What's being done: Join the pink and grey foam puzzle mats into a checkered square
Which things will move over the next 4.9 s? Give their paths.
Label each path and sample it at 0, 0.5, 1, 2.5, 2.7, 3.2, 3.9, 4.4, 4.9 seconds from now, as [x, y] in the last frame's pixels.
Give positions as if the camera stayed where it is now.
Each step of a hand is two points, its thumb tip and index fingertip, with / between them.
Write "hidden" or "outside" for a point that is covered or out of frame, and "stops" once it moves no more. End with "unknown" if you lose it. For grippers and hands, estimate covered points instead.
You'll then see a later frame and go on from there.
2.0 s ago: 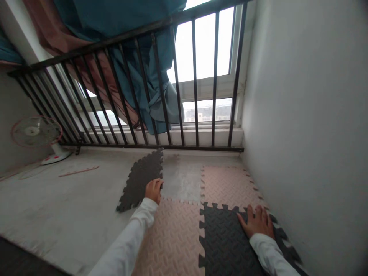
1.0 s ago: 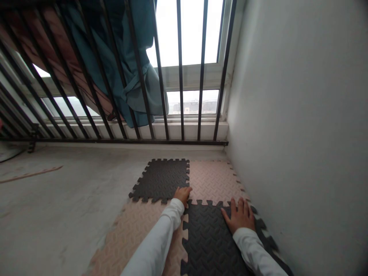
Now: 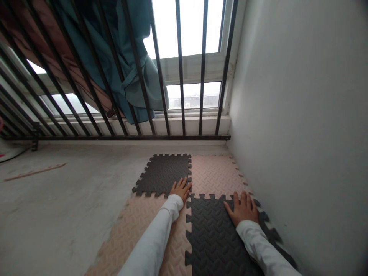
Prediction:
left hand: [188, 190]/[192, 182] [189, 190]/[192, 182] [191, 189]/[191, 180] [150, 193]/[148, 190] [150, 193]/[149, 193] [151, 194]/[151, 195] [161, 199]/[164, 190] [177, 199]/[180, 194] [176, 196]/[175, 183]

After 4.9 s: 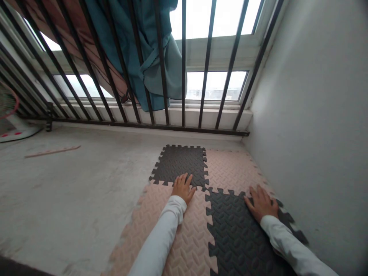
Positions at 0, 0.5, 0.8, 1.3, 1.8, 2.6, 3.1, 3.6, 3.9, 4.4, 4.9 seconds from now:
left hand: [193, 187]/[192, 175] [195, 188]/[191, 175] [194, 188]/[190, 175] [193, 188]/[190, 175] [193, 188]/[191, 176] [194, 189]/[192, 178] [194, 189]/[193, 179] [209, 210]/[204, 196] [213, 199]/[207, 186] [216, 202]/[209, 187] outside
right hand: [245, 194]/[248, 186] [205, 160]/[201, 157] [205, 159]/[204, 157] [204, 162]/[203, 158] [201, 156]/[203, 152] [208, 150]/[209, 149] unknown

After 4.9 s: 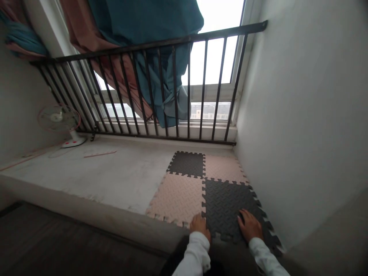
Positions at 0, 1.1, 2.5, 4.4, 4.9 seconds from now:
left hand: [208, 233]/[204, 220] [178, 238]/[183, 226] [191, 226]/[193, 220] [193, 231]/[192, 229] [192, 229]/[191, 226]
right hand: [240, 217]/[239, 212] outside [243, 227]/[243, 218] unknown

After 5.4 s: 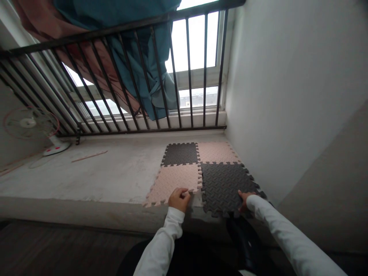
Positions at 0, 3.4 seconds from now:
pink foam puzzle mat: [175, 184] [81, 180]
left hand: [186, 193]/[188, 191] [34, 232]/[35, 231]
right hand: [240, 212]/[237, 190] [175, 207]/[173, 194]

